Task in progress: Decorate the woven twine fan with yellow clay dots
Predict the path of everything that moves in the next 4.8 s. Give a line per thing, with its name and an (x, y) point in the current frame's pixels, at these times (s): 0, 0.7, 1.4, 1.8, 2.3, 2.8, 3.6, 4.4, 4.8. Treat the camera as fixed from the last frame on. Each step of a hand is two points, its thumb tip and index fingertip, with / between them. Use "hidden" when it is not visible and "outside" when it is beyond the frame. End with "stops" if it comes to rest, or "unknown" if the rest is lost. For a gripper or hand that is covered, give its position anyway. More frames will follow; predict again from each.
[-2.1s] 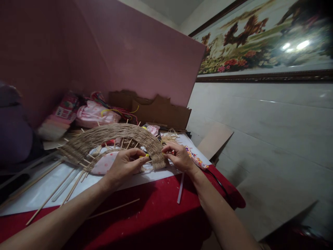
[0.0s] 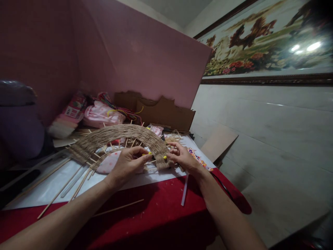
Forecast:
right hand: (166, 155)/(166, 145) (165, 159)/(166, 144) (163, 159)/(165, 142) (165, 156)/(165, 141) (166, 157)/(165, 141) (167, 151)/(166, 140) (168, 153)/(163, 159) (168, 154)/(163, 162) (172, 146)/(168, 150)

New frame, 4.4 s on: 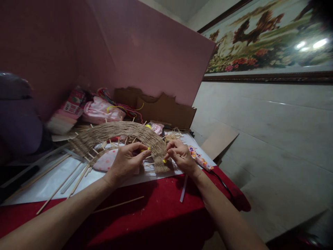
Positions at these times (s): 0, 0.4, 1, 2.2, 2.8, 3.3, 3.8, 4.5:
woven twine fan: (121, 129) (121, 129) (117, 128) (111, 131) (114, 133) stops
yellow clay lump: (149, 149) (149, 149) (150, 152) (146, 144) (139, 136) (143, 139) (149, 145) (154, 144)
magenta clay packet: hidden hidden hidden hidden (128, 154) (132, 157) (135, 162) (140, 162)
left hand: (151, 151)/(150, 154) (151, 151)/(149, 153) (151, 154)/(151, 156) (149, 145)/(146, 148) (140, 135)/(138, 138) (146, 140)/(143, 141) (152, 145)/(150, 147) (155, 150)/(156, 145)
right hand: (169, 152)/(164, 160) (172, 144)/(169, 148) (164, 145)/(164, 146) (163, 134)/(160, 135) (161, 135)/(160, 141) (168, 131)/(163, 139) (156, 149)/(154, 143) (154, 149)/(153, 145)

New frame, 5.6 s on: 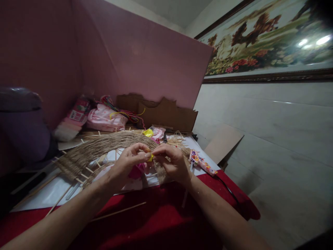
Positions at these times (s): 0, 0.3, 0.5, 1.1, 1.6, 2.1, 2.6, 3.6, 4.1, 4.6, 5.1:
yellow clay lump: (151, 157) (150, 153) (149, 153) (152, 154) (151, 157) (151, 152) (151, 155) (149, 152) (145, 151) (148, 151) (148, 153)
left hand: (153, 156)/(150, 154) (155, 155)/(150, 155) (156, 154)/(150, 154) (154, 154)/(151, 154) (154, 153)/(152, 155) (151, 149)/(150, 154) (153, 150)/(151, 157) (151, 153)/(149, 153) (151, 153)/(149, 152) (153, 153)/(150, 150) (154, 154)/(148, 154)
right hand: (156, 156)/(152, 157) (157, 154)/(153, 153) (155, 156)/(153, 155) (153, 157)/(154, 157) (155, 156)/(151, 157) (156, 155)/(152, 149) (157, 156)/(152, 155) (164, 144)/(164, 144) (163, 143)/(160, 140) (157, 151)/(157, 146) (153, 157)/(153, 154)

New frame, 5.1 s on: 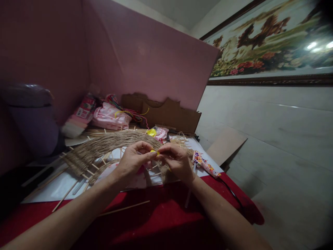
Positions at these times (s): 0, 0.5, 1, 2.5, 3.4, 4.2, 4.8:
small yellow clay dot: hidden hidden (162, 148) (169, 143) hidden (165, 146) (164, 146)
left hand: (160, 153)/(153, 153) (161, 153)/(153, 152) (157, 150)/(151, 151) (157, 150)/(151, 151) (158, 152)/(152, 152) (159, 151)/(153, 150) (155, 149)/(151, 143)
right hand: (159, 156)/(158, 153) (159, 155)/(156, 156) (164, 146)/(160, 147) (170, 140)/(166, 139) (171, 142)/(167, 140) (165, 146)/(163, 144) (165, 144)/(166, 147)

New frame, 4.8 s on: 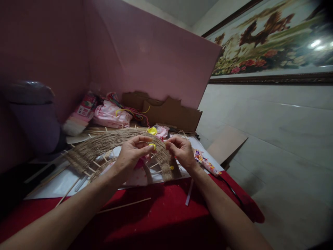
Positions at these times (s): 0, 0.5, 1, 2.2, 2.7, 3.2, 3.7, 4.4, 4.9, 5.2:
right hand: (166, 143)/(167, 145) (166, 147)/(163, 145) (167, 148)/(163, 147) (165, 150)/(161, 152) (166, 145)/(163, 146) (163, 145)/(164, 139) (161, 148)/(163, 140) (160, 148)/(162, 141) (162, 144)/(162, 140) (160, 147)/(161, 140)

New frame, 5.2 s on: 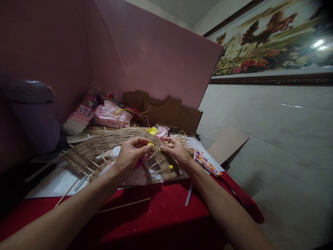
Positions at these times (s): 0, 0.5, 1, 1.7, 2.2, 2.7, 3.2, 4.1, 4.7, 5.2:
yellow clay lump: (151, 145) (151, 145) (151, 145) (150, 145) (150, 145) (150, 145) (153, 145) (155, 151) (157, 154) (155, 154)
left hand: (155, 146)/(151, 145) (156, 146)/(152, 144) (156, 146)/(152, 145) (155, 146)/(151, 145) (155, 146)/(152, 145) (155, 147)/(151, 145) (155, 145)/(153, 144) (163, 152)/(157, 154) (158, 154)/(155, 154) (158, 155)/(155, 156)
right hand: (160, 147)/(161, 140) (160, 147)/(161, 139) (160, 146)/(161, 140) (167, 148)/(160, 148) (166, 149)/(160, 148) (161, 150)/(159, 148) (168, 144)/(165, 142) (159, 155)/(158, 155) stops

